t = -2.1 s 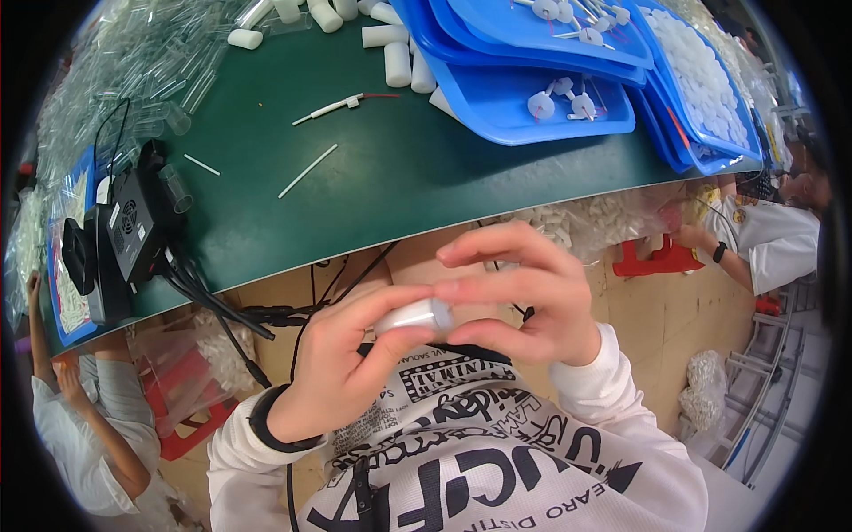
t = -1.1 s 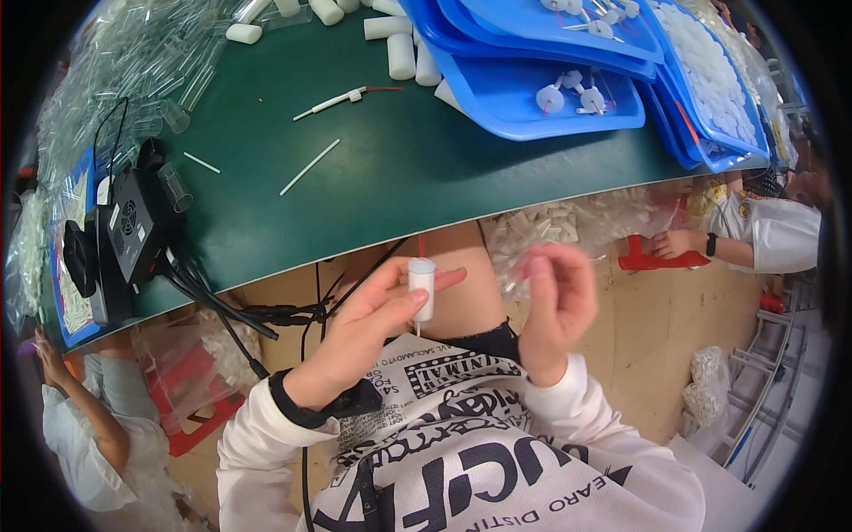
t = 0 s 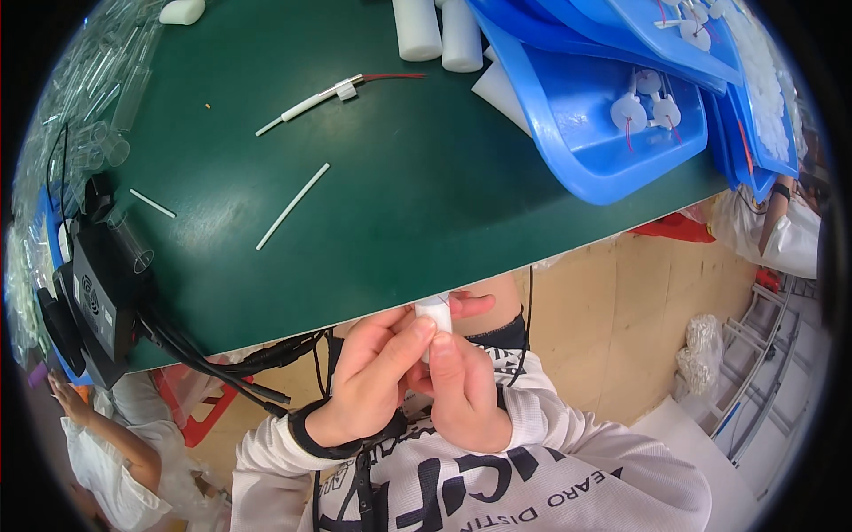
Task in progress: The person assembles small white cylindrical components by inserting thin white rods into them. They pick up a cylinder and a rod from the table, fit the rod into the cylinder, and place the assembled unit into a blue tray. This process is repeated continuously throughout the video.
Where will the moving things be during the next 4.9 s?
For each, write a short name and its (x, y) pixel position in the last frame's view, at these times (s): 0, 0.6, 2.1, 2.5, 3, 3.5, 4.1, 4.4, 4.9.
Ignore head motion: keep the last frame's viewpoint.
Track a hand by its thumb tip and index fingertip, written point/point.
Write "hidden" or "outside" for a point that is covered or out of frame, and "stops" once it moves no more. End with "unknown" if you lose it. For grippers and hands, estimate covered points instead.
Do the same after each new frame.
white cylinder assembly in clear sleeve with cap: (434, 319) (443, 314) (495, 373) (533, 288) hidden hidden hidden hidden hidden
white foam cylinder: (182, 12) (182, 12) (182, 12) (182, 12) (182, 12) (182, 12) outside hidden (431, 437)
thin white rod with round cap and red wire: hidden hidden hidden hidden hidden hidden hidden (667, 2) (630, 384)
left hand: (416, 313)/(452, 287) (424, 313)/(453, 278) (465, 388)/(451, 376) (461, 339)/(458, 292) (371, 462)/(341, 410) (127, 109)/(128, 101) outside unknown
right hand: (445, 335)/(412, 368) (440, 329)/(421, 334) (511, 387)/(531, 359) (552, 299)/(562, 275) (558, 201)/(565, 199) (573, 225)/(581, 221) (741, 29)/(726, 20) outside (658, 393)/(687, 381)

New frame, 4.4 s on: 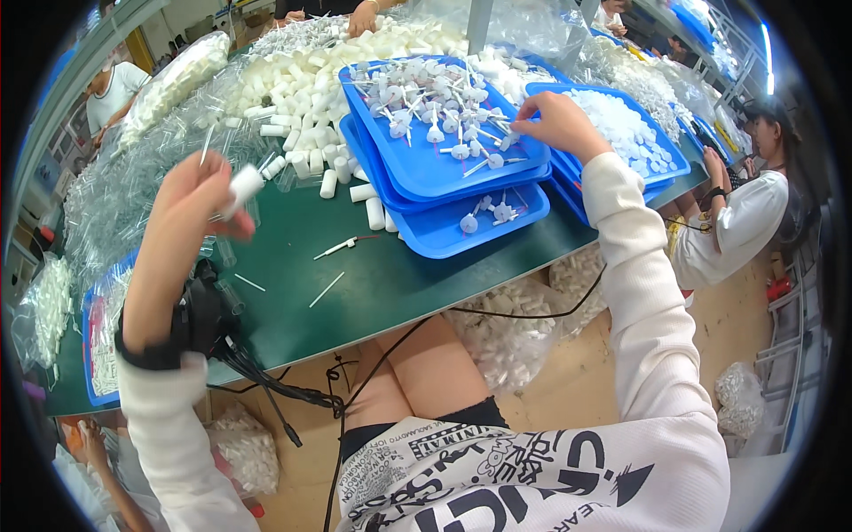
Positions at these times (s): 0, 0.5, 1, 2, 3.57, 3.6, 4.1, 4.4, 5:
white foam cylinder: (244, 186) (373, 344) (384, 352) (409, 363) (432, 360) (432, 362) (422, 377) (416, 378) (420, 387)
clear plastic tube: (213, 213) (312, 346) (331, 384) hidden (406, 371) (407, 373) (418, 377) (414, 376) (419, 385)
thin white rod with round cap and red wire: (513, 137) (442, 294) (434, 342) (443, 349) (461, 350) (461, 353) (442, 369) (435, 370) (439, 376)
left hand: (236, 186)/(229, 183) (374, 372)/(334, 364) (388, 372)/(351, 382) (409, 373)/(376, 385) (419, 383)/(394, 365) (419, 384)/(394, 365) (430, 388)/(409, 366) (429, 387)/(408, 365) (424, 390)/(427, 396)
right hand: (520, 126)/(525, 118) (474, 305)/(467, 282) (459, 353)/(449, 336) (445, 362)/(445, 333) (449, 365)/(442, 348) (448, 368)/(441, 350) (447, 381)/(442, 356) (442, 380)/(434, 356) (460, 371)/(447, 334)

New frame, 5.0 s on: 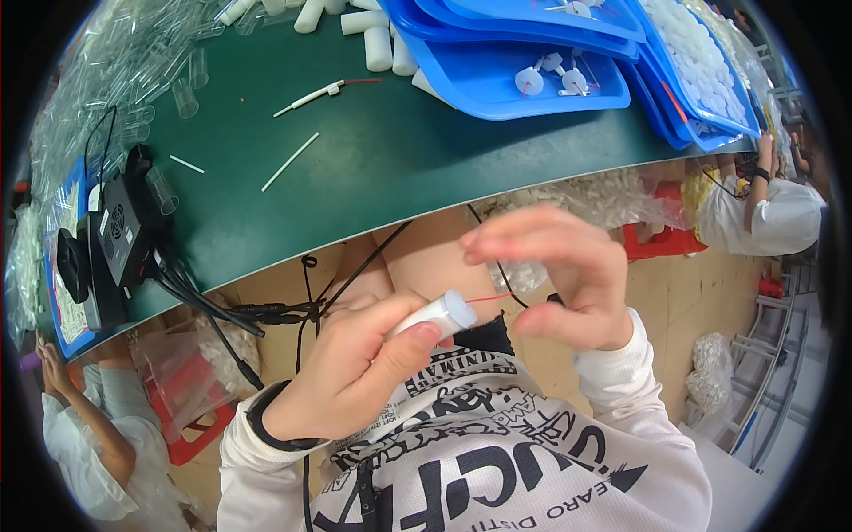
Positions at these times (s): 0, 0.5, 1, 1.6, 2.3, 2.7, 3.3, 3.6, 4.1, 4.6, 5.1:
white foam cylinder: (426, 322) (426, 322) (426, 335) (422, 341) (413, 282) (406, 266) (407, 274) (410, 268) (398, 259) (409, 260) (414, 254)
clear plastic tube: (426, 322) (426, 322) (426, 335) (422, 341) (413, 282) (406, 266) (407, 274) (410, 268) (398, 259) (409, 260) (414, 254)
thin white rod with round cap and red wire: (458, 310) (454, 309) (454, 325) (464, 332) (418, 258) (400, 241) (403, 255) (402, 250) (395, 240) (399, 241) (403, 235)
left hand: (434, 334)/(435, 337) (442, 336)/(427, 327) (446, 349)/(431, 338) (437, 353)/(435, 323) (406, 275)/(428, 277) (387, 251)/(418, 252) (389, 260)/(418, 249) (387, 249)/(421, 249) (387, 242)/(413, 266) (390, 241)/(423, 249) (393, 243)/(428, 238)
right hand: (501, 323)/(490, 257) (474, 317)/(457, 288) (474, 335)/(462, 309) (466, 355)/(471, 323) (471, 249)/(471, 223) (405, 291)/(395, 306) (404, 292)/(378, 321) (404, 288)/(382, 312) (404, 270)/(370, 318) (408, 278)/(393, 303) (410, 268)/(413, 290)

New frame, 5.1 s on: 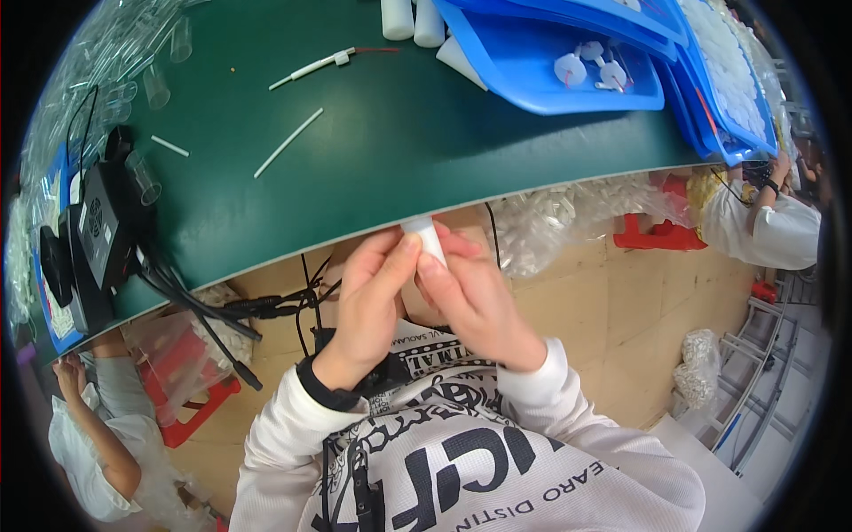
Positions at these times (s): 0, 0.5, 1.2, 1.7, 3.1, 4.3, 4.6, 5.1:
white foam cylinder: (427, 245) (423, 234) (426, 314) (460, 369) (442, 339) (546, 200) hidden hidden
clear plastic tube: (427, 245) (423, 234) (426, 314) (460, 369) (442, 339) (544, 200) hidden hidden
thin white rod with round cap and red wire: (417, 223) (419, 213) (460, 300) (483, 362) (497, 339) (575, 203) hidden hidden
clear plastic tube: (157, 86) (157, 86) (157, 86) (157, 86) (157, 86) (157, 86) (157, 86) (194, 55)
left hand: (407, 233)/(443, 228) (414, 224)/(440, 222) (453, 323)/(435, 287) (439, 358)/(450, 335) (429, 343)/(390, 330) (371, 330)/(352, 244) (157, 62)/(132, 87) (197, 56)/(181, 60)
right hand: (424, 262)/(423, 282) (430, 246)/(405, 273) (553, 280)/(533, 234) (476, 381)/(482, 332) (489, 365)/(489, 304) (581, 210)/(570, 182) (560, 191)/(560, 181) (551, 197)/(559, 193)

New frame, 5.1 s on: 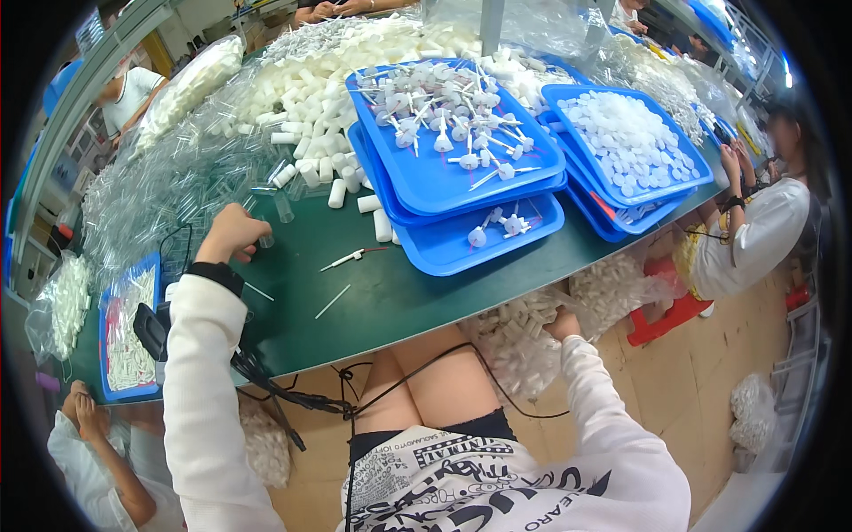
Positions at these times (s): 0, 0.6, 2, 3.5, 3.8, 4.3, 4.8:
white foam cylinder: (337, 194) (325, 168) (368, 339) (392, 348) (403, 353) (439, 326) (429, 348)
clear plastic tube: (265, 237) hidden (312, 366) (342, 373) (355, 380) (375, 364) (391, 361)
thin white rod with round cap and red wire: hidden hidden (433, 325) (439, 336) (445, 349) (478, 323) (476, 344)
left hand: (264, 234)/(251, 233) (340, 193)/(325, 184) (368, 363)/(359, 337) (400, 366)/(386, 339) (408, 366)/(391, 343) (403, 363)/(376, 323) (411, 373)/(392, 347)
right hand: (545, 321)/(552, 315) (526, 149)/(527, 142) (461, 319)/(446, 310) (453, 363)/(453, 332) (452, 367)/(446, 333) (452, 345)/(448, 307) (436, 364)/(435, 342)

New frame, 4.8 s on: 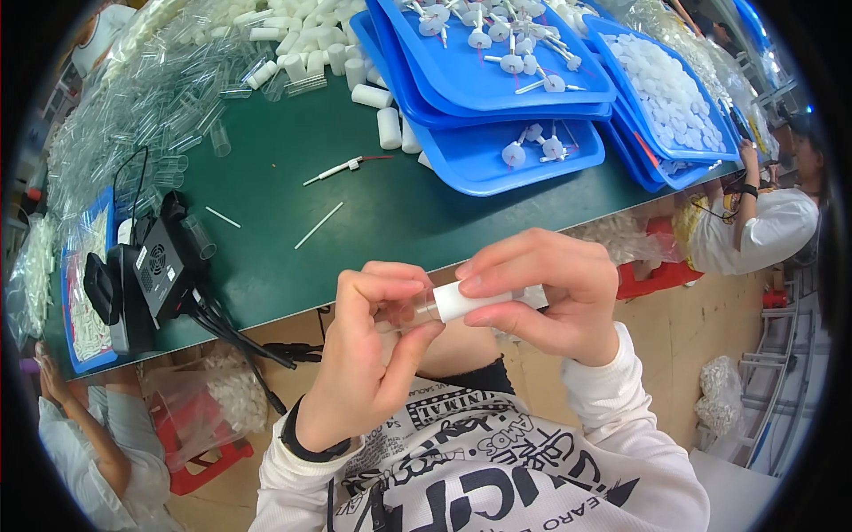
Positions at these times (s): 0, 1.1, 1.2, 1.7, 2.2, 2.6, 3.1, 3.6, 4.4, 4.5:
white foam cylinder: (469, 297) (431, 335) (439, 340) (423, 334) (432, 347) (435, 357) (436, 360) (447, 377) (405, 318) (403, 318)
clear plastic tube: (407, 311) (427, 336) (436, 341) (421, 335) (432, 347) (435, 357) (436, 360) (447, 377) (405, 320) (403, 320)
thin white rod with round cap and red wire: (530, 294) (460, 323) (462, 332) (458, 321) (468, 332) (465, 342) (473, 349) (474, 370) (407, 298) (404, 297)
left hand: (429, 324)/(408, 290) (445, 345)/(436, 315) (443, 346)/(441, 318) (430, 339)/(431, 310) (448, 359)/(444, 325) (451, 364)/(445, 328) (449, 362)/(473, 360) (463, 382)/(474, 371) (410, 315)/(430, 308) (403, 312)/(425, 306)
right hand: (471, 317)/(477, 288) (473, 339)/(463, 305) (474, 339)/(464, 312) (481, 328)/(467, 296) (484, 343)/(469, 313) (485, 346)/(468, 318) (505, 350)/(493, 303) (482, 382)/(475, 351) (476, 311)/(472, 292) (482, 309)/(477, 297)

